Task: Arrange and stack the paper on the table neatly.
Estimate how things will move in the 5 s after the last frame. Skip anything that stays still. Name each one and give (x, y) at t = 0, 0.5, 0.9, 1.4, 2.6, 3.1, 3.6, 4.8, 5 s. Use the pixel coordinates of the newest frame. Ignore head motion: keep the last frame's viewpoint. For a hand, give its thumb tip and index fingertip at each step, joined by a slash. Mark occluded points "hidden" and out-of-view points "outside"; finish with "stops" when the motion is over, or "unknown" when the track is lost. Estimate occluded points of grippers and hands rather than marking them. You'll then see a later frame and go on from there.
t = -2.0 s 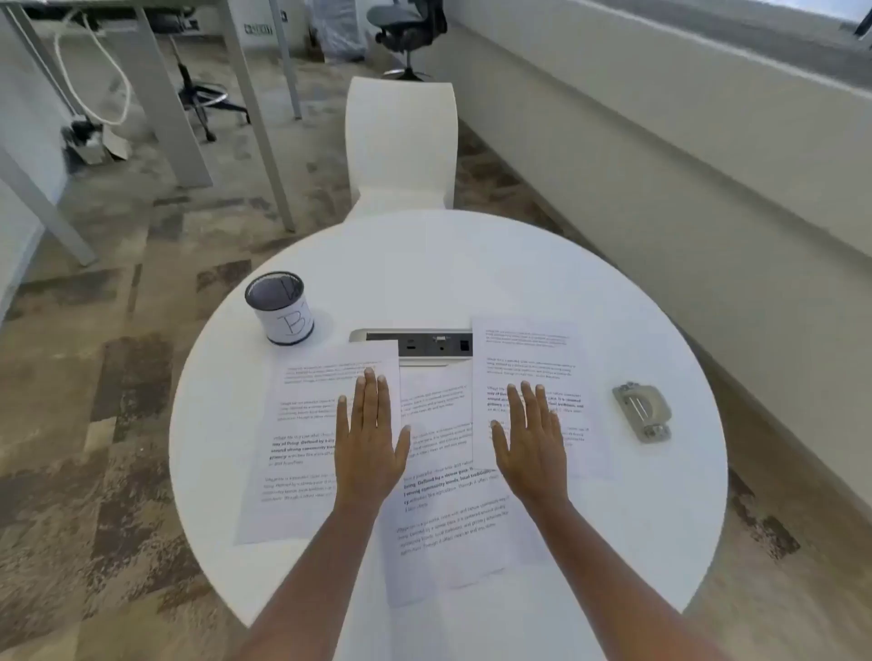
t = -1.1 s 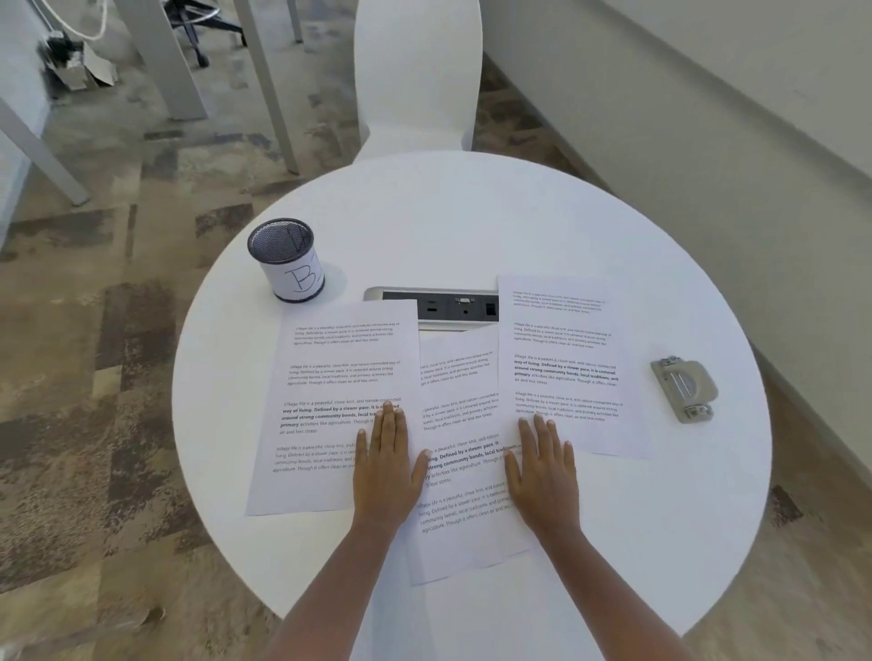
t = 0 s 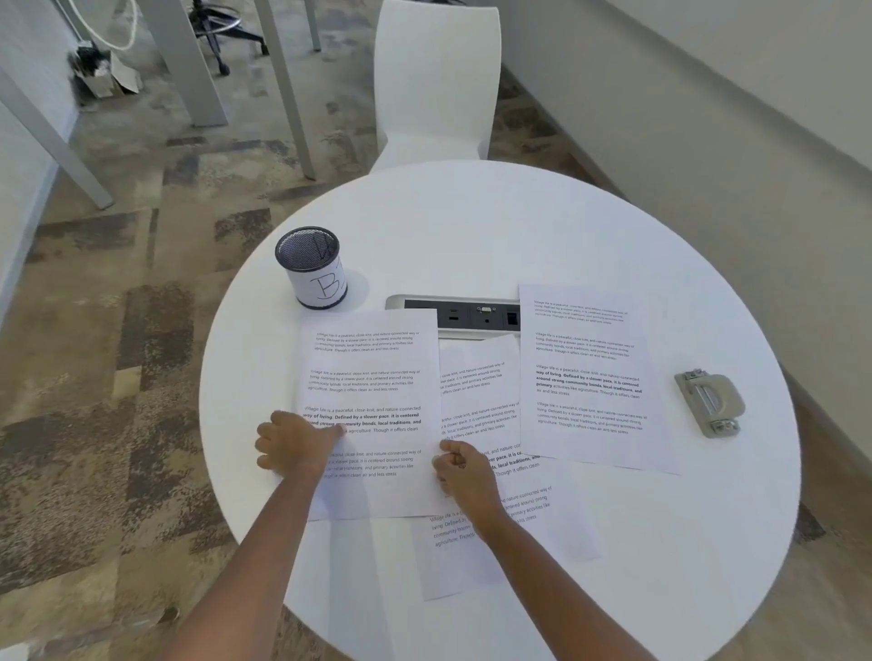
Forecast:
printed paper sheet: (365, 409) (383, 411) (453, 427) (500, 461) (507, 457) (461, 457) (474, 458) (421, 463) (412, 466)
printed paper sheet: (590, 375) (590, 375) (590, 375) (590, 375) (590, 375) (589, 401) (587, 404) (506, 450) (496, 458)
left hand: (340, 429)/(284, 430) (362, 422)/(355, 401) (431, 446)/(427, 425) (432, 471)/(400, 449) (484, 449)/(476, 441) (408, 448)/(380, 429) (414, 456)/(400, 441) (414, 444)/(420, 447) (435, 440)/(424, 432)
right hand: (438, 462)/(438, 446) (447, 456)/(443, 442) (496, 447)/(505, 431) (567, 469)/(572, 443) (566, 463)/(573, 447) (611, 453)/(611, 451) (625, 467)/(673, 458) (558, 501)/(564, 481) (541, 513)/(548, 497)

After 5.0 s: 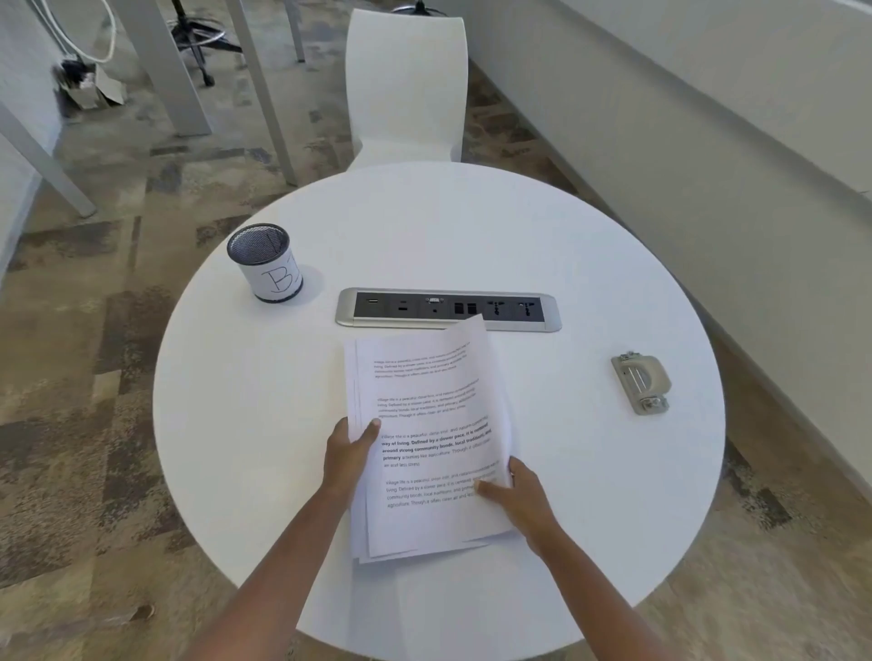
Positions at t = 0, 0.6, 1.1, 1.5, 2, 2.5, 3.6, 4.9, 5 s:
printed paper sheet: (439, 439) (462, 367) (459, 354) (459, 347) (447, 345) (467, 362) (483, 365) (472, 346) (468, 346)
left hand: (375, 420)/(368, 415) (386, 374)/(390, 356) (391, 356)/(391, 332) (387, 353)/(396, 339) (400, 355)/(406, 331) (357, 359)/(350, 339) (362, 353)/(353, 318) (411, 362)/(413, 344) (407, 361)/(411, 345)
right hand: (474, 486)/(485, 473) (527, 400)/(524, 391) (530, 380)/(530, 360) (529, 384)/(520, 386) (514, 414)/(526, 410) (553, 418)/(554, 410) (596, 372)/(589, 377) (540, 373)/(534, 359) (541, 374)/(532, 360)

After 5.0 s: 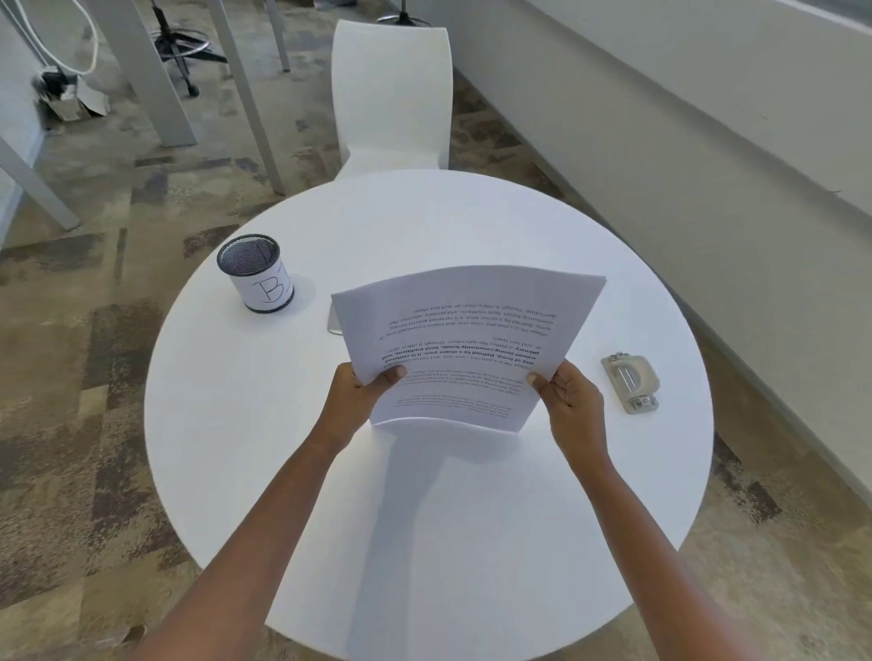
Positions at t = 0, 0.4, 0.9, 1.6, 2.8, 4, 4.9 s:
printed paper sheet: (461, 352) (462, 351) (507, 360) (486, 362) (459, 351) (479, 394) (485, 351)
left hand: (401, 368)/(404, 352) (401, 369)/(404, 350) (405, 328)/(405, 288) (378, 343)/(382, 342) (387, 395)/(383, 380) (387, 395)/(395, 386) (393, 381)/(402, 367)
right hand: (533, 377)/(524, 363) (544, 378)/(535, 380) (582, 328)/(551, 316) (595, 365)/(612, 342) (566, 382)/(607, 370) (541, 426)/(535, 405) (550, 407)/(541, 408)

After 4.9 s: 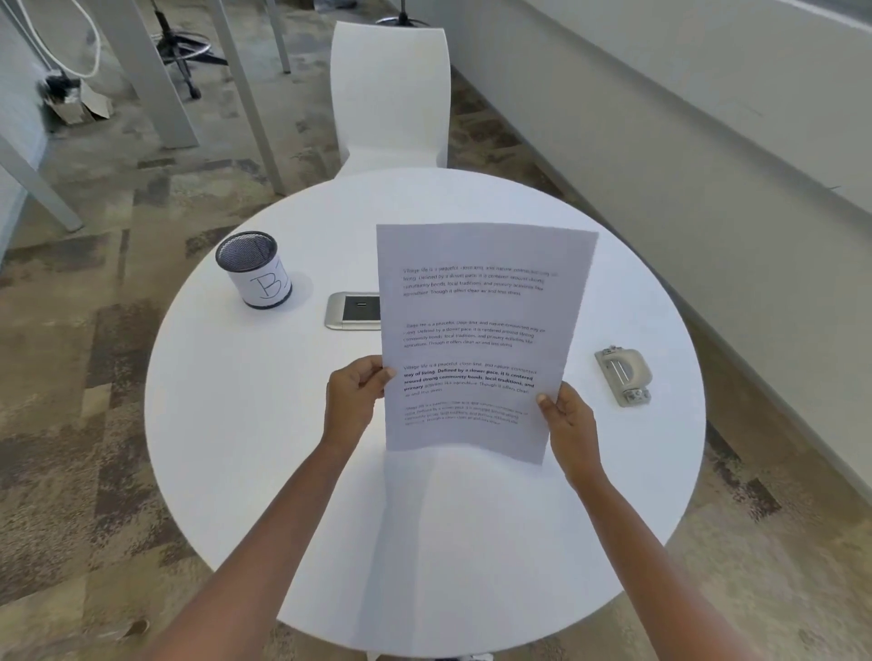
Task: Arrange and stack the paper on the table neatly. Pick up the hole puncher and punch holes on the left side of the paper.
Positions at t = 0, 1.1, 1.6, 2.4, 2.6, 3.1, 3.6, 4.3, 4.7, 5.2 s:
printed paper sheet: (477, 343) (462, 426) stops
grey metal hole puncher: (624, 375) (624, 375) (624, 375) (628, 374) (622, 379) (522, 422) (442, 418) (355, 417) (352, 423) (351, 424)
left hand: (388, 373)/(396, 359) (392, 430)/(390, 418) (434, 421)/(430, 393) (481, 423)/(482, 400) (481, 421)/(482, 391) (517, 417)/(509, 402) (443, 409)/(439, 416) (353, 409)/(351, 426) (348, 409)/(330, 423) (429, 461)/(414, 426)
right hand: (542, 398)/(533, 400) (532, 443)/(531, 435) (573, 424)/(570, 414) (643, 378)/(634, 393) (636, 375)/(625, 387) (519, 406)/(514, 405) (467, 394)/(467, 359) (505, 452)/(558, 434) (506, 452)/(544, 442) (509, 449)/(539, 442)

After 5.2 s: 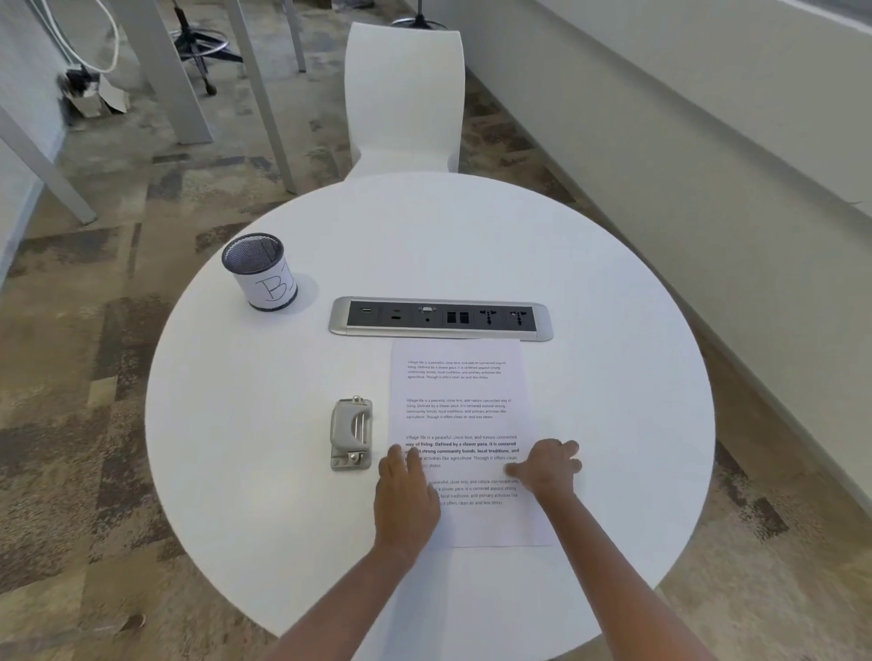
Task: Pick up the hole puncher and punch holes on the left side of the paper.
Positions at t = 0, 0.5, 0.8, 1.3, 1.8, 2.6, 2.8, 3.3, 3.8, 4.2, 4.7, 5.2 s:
printed paper sheet: (462, 439) (462, 437) (468, 436) (471, 439) (474, 438) (478, 431) (478, 434) (492, 427) (492, 430) (493, 432) (486, 436) (485, 428)
grey metal hole puncher: (352, 433) (352, 433) (352, 433) (352, 433) (350, 431) (367, 421) (376, 421) (384, 418) stops
left hand: (428, 474)/(415, 437) (421, 450)/(395, 425) (423, 441)/(405, 438) (413, 444)/(394, 431) (338, 413)/(322, 401) (365, 415)/(367, 419) (369, 417)/(379, 418) (375, 417)/(388, 410) (375, 422)/(390, 414) (375, 424)/(390, 414) (378, 423)/(393, 414) (383, 421)/(390, 409)
right hand: (510, 464)/(541, 458) (510, 466)/(536, 461) (509, 465)/(529, 458) (522, 461)/(526, 448) (534, 459)/(524, 451) (537, 462)/(526, 450) (538, 460)/(527, 448) (554, 452)/(546, 443) (554, 455)/(546, 444) (556, 456)/(548, 445) (549, 456)/(538, 444) (550, 452)/(539, 439)

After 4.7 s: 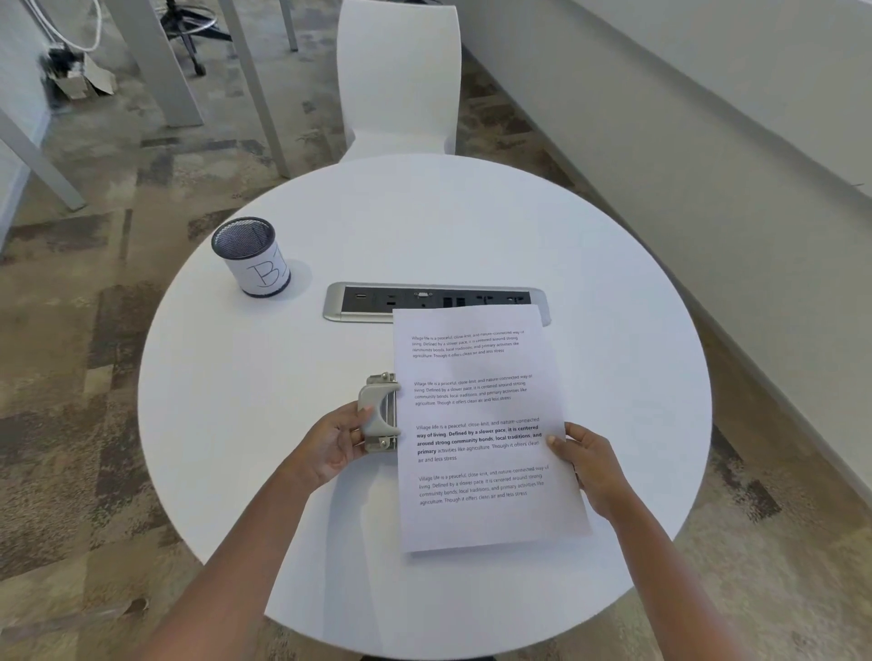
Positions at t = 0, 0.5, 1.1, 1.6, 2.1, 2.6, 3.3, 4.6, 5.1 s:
printed paper sheet: (482, 423) (481, 414) (476, 415) (480, 423) (481, 422) (478, 424) (480, 434) (545, 403) (539, 410)
grey metal hole puncher: (379, 412) (382, 406) (390, 407) (393, 414) (395, 414) (392, 416) (394, 417) (443, 414) (444, 415)
left hand: (374, 410)/(388, 401) (378, 408)/(385, 396) (387, 407)/(394, 400) (390, 410)/(396, 410) (390, 411)/(393, 414) (388, 414)/(391, 412) (395, 411)/(391, 414) (459, 429)/(455, 429) (437, 432)/(440, 432)
right hand: (546, 442)/(535, 430) (547, 438)/(536, 425) (542, 438)/(532, 426) (542, 444)/(532, 432) (544, 446)/(535, 434) (539, 443)/(531, 433) (541, 447)/(532, 436) (605, 430)/(599, 415) (601, 432)/(596, 419)

